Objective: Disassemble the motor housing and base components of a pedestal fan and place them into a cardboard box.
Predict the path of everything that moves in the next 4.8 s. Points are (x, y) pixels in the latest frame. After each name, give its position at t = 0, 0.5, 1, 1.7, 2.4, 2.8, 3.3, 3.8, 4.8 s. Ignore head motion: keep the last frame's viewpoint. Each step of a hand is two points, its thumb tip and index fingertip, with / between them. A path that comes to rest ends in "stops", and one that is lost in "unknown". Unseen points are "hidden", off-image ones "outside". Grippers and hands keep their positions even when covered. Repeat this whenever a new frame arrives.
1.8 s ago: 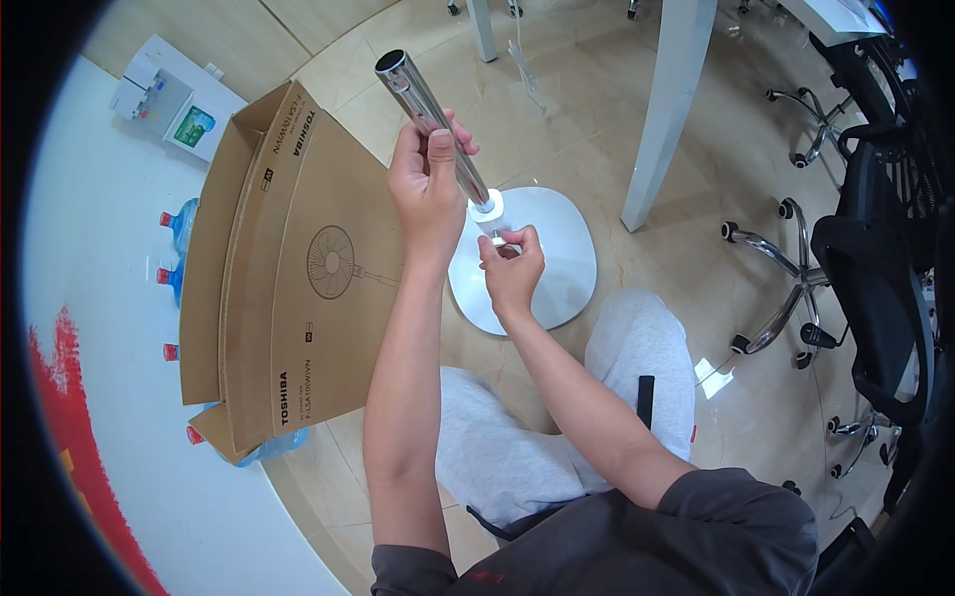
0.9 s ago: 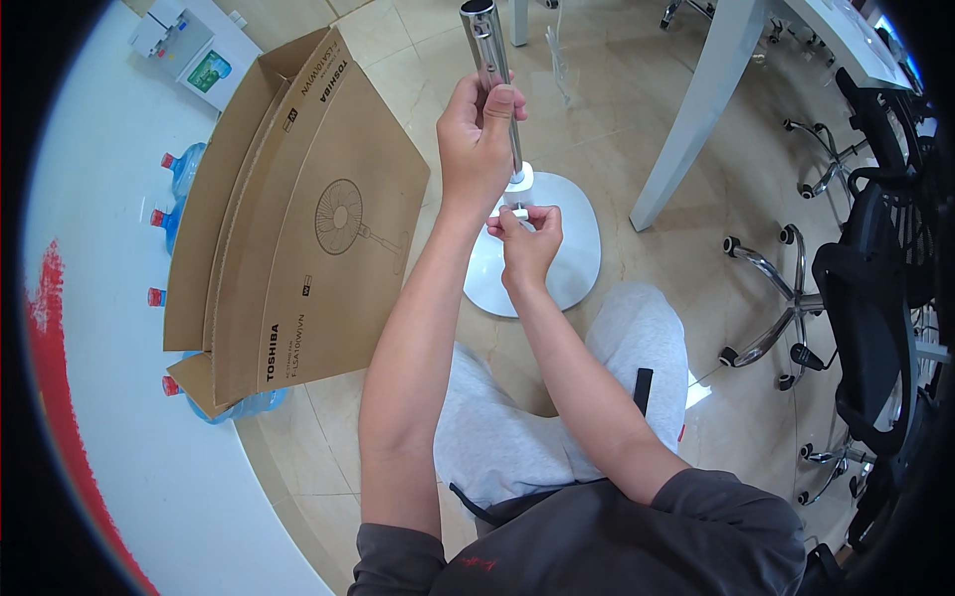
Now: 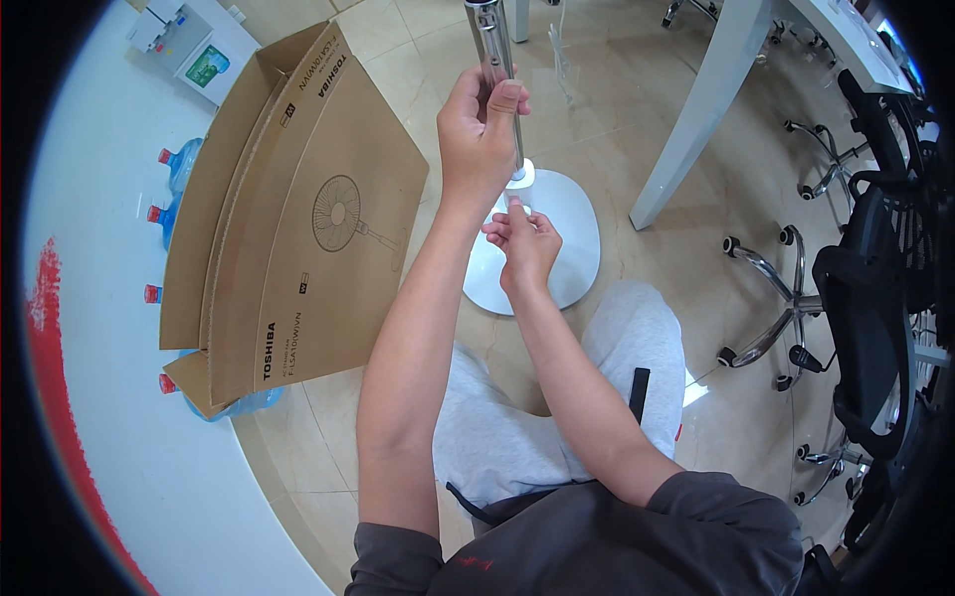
chrome extension tube: (498, 74) (500, 87) (503, 102) (502, 97) (494, 81) (495, 82) (505, 129) (504, 126) (496, 80)
small white locking knob: (522, 212) (519, 212) (525, 213) (543, 230) (537, 199) stops
left hand: (516, 78)/(516, 78) (522, 98)/(517, 96) (526, 115)/(516, 111) (521, 105)/(516, 100) (514, 84)/(509, 81) (517, 98)/(512, 93) (527, 145)/(519, 139) (527, 142)/(515, 134) (514, 91)/(509, 85)
right hand: (517, 203)/(512, 213) (507, 202)/(518, 209) (514, 202)/(516, 204) (517, 215)/(529, 217) (497, 200)/(520, 170) (499, 205)/(524, 173) stops

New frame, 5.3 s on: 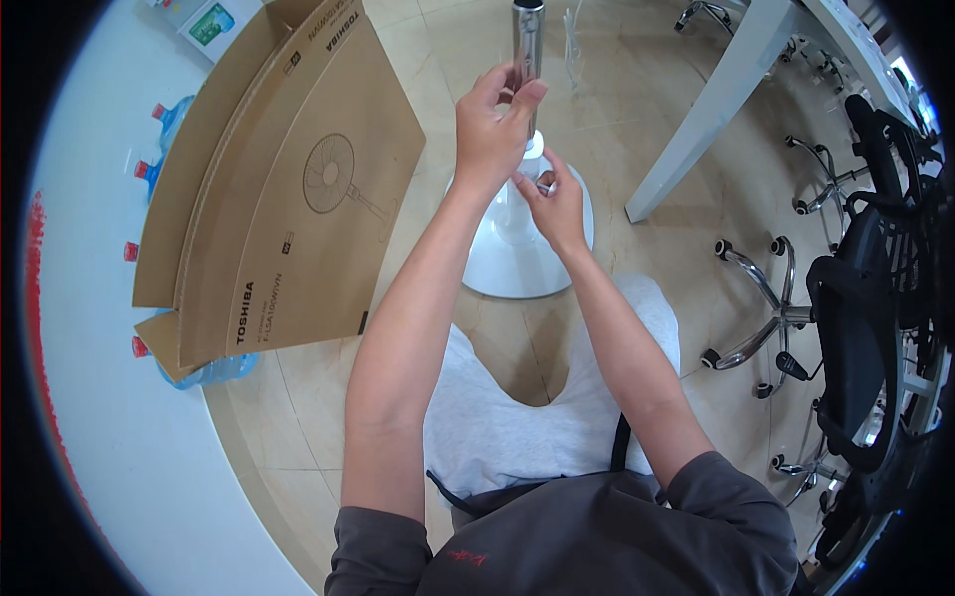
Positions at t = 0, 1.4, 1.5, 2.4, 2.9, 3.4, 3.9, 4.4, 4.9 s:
chrome extension tube: (528, 67) (533, 111) (533, 112) (529, 122) (528, 120) (532, 85) stops
small white locking knob: (549, 188) (530, 188) stops
left hand: (543, 82)/(530, 73) (542, 139)/(531, 122) (540, 141)/(530, 125) (539, 136)/(535, 118) (538, 133)/(528, 117) (546, 62)/(535, 48) stops
right hand: (515, 180)/(540, 152) (518, 192)/(527, 181) (517, 191)/(527, 181) (519, 190)/(531, 182) (525, 185)/(525, 187) (534, 185)/(522, 183) (539, 184)/(527, 187) (524, 180)/(526, 186) (535, 183)/(522, 181)

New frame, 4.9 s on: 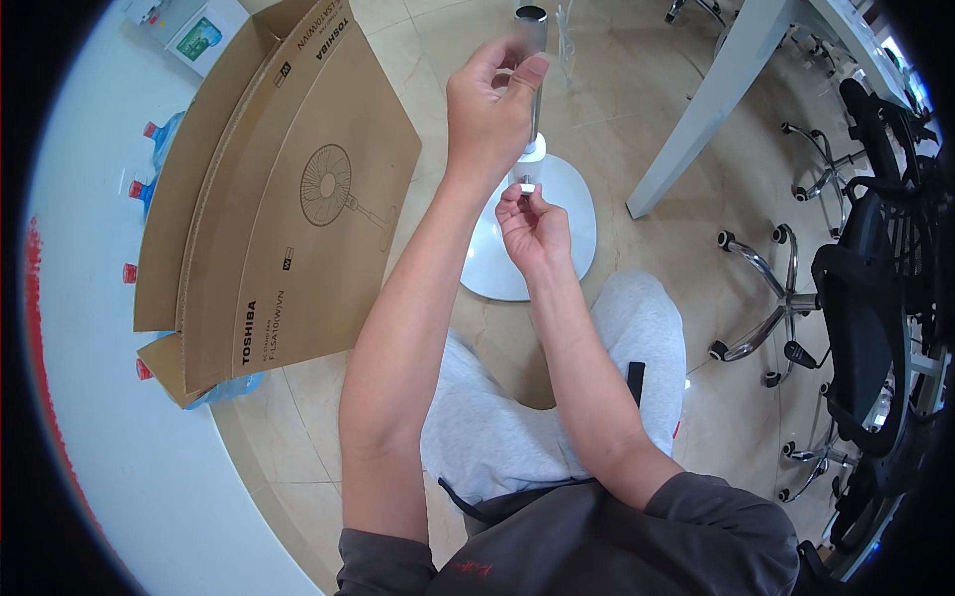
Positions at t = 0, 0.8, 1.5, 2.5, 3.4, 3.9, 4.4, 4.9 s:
left hand: (546, 55)/(536, 47) (551, 31)/(538, 28) (552, 34)/(538, 29) (550, 41)/(536, 32) stops
right hand: (537, 185)/(524, 184) (519, 182)/(526, 189) (549, 183)/(524, 190) (556, 181)/(511, 192) (537, 187)/(524, 198) stops

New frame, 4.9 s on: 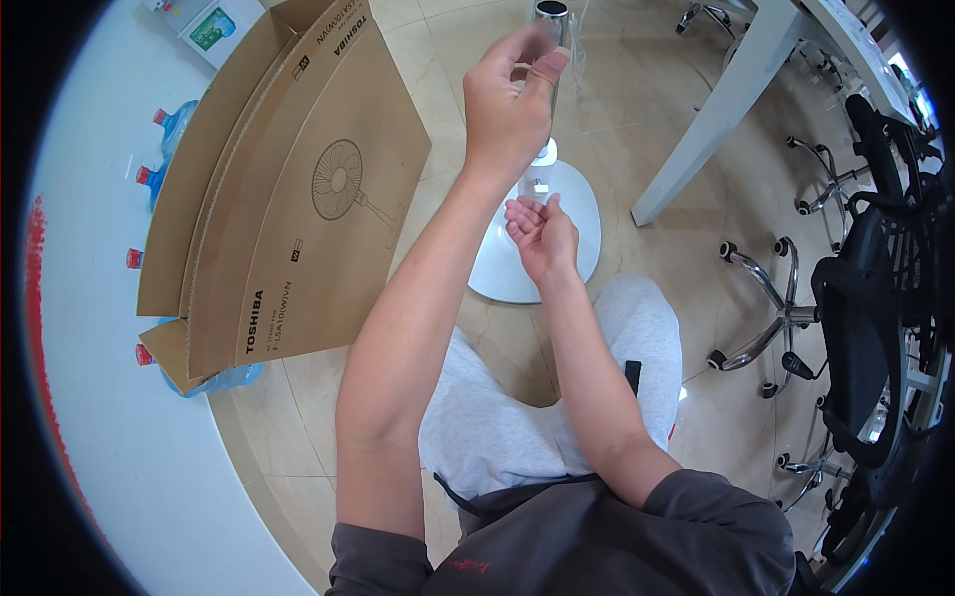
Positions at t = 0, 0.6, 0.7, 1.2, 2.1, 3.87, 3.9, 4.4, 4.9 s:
left hand: (568, 51)/(555, 40) (572, 50)/(557, 41) (571, 51)/(557, 41) (568, 71)/(553, 61) (568, 46)/(555, 36) (569, 40)/(559, 40) (569, 41)/(559, 40) stops
right hand: (545, 188)/(526, 196) (546, 190)/(545, 193) (544, 186)/(543, 189) (534, 184)/(539, 194) (538, 187)/(539, 195) (531, 179)/(525, 200) (532, 177)/(525, 200) (548, 178)/(526, 194) (529, 179)/(519, 204)

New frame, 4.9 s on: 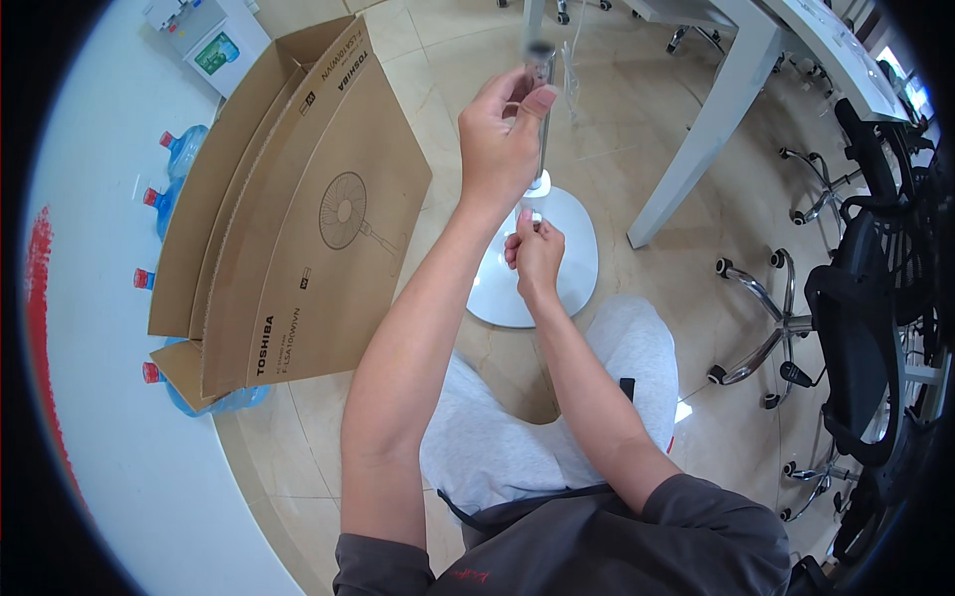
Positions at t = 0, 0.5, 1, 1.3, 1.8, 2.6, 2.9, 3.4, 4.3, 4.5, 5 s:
Toshiba cardboard box: (286, 215) (286, 215) (286, 215) (286, 215) (286, 215) (286, 215) (286, 215) (286, 233) (318, 215) (313, 207) (318, 184)
left hand: (555, 88)/(543, 76) (554, 91)/(542, 79) (553, 92)/(542, 82) (559, 88)/(544, 73) (563, 87)/(550, 73) (550, 108)/(530, 81) (244, 269)/(191, 264) (302, 366)/(292, 341) (272, 394)/(273, 372) (254, 375)/(255, 361) (241, 345)/(238, 331)
right hand: (525, 209)/(516, 233) (543, 205)/(523, 231) (528, 213)/(530, 230) (530, 207)/(528, 233) (539, 203)/(528, 230) (548, 199)/(534, 218) (560, 224)/(548, 241) (566, 217)/(568, 215) (555, 198)/(560, 183) (553, 197)/(559, 183) (571, 217)/(576, 209)

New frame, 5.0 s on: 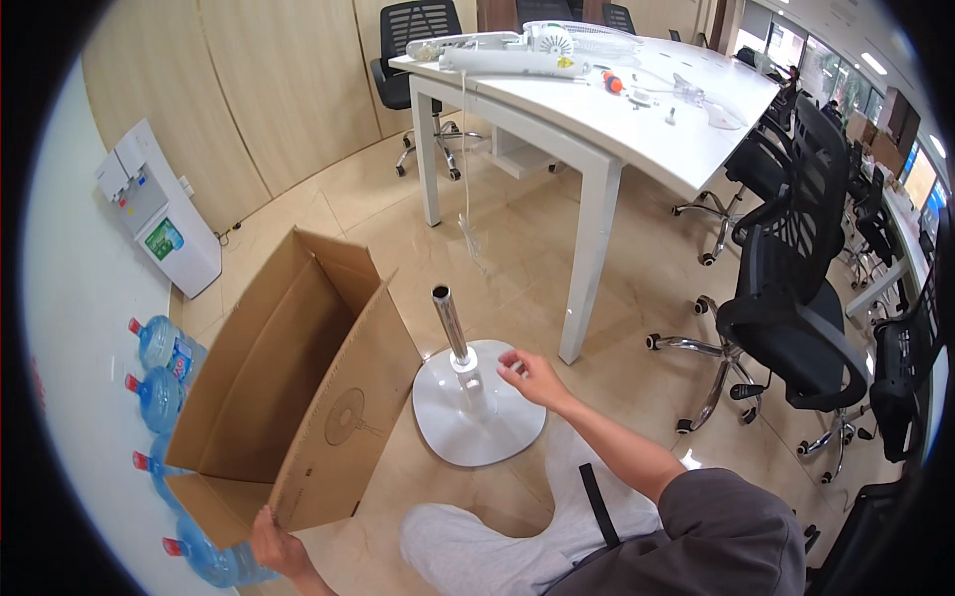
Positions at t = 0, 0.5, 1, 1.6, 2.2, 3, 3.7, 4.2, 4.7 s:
long white housing cover: (510, 63) (510, 63) (510, 63) (510, 63) (502, 74) (498, 76) (486, 73) (502, 79) (489, 67)
white fan motor with control column: (515, 42) (515, 42) (515, 42) (515, 42) (515, 42) (515, 42) (515, 42) (502, 64) (498, 59)
left hand: (270, 522)/(265, 511) outside outside (451, 582)/(445, 583) (399, 582)/(401, 581) (280, 296)/(297, 314) (497, 81)/(488, 112) (489, 99)/(481, 111) (476, 90)/(467, 100)
right hand: (501, 371)/(504, 362) (642, 479)/(647, 471) (697, 442)/(695, 445) (570, 82)/(569, 57) (562, 108)/(559, 97) (546, 103)/(551, 105) (558, 102)/(557, 95) (495, 64)/(491, 60) (501, 50)/(494, 54)

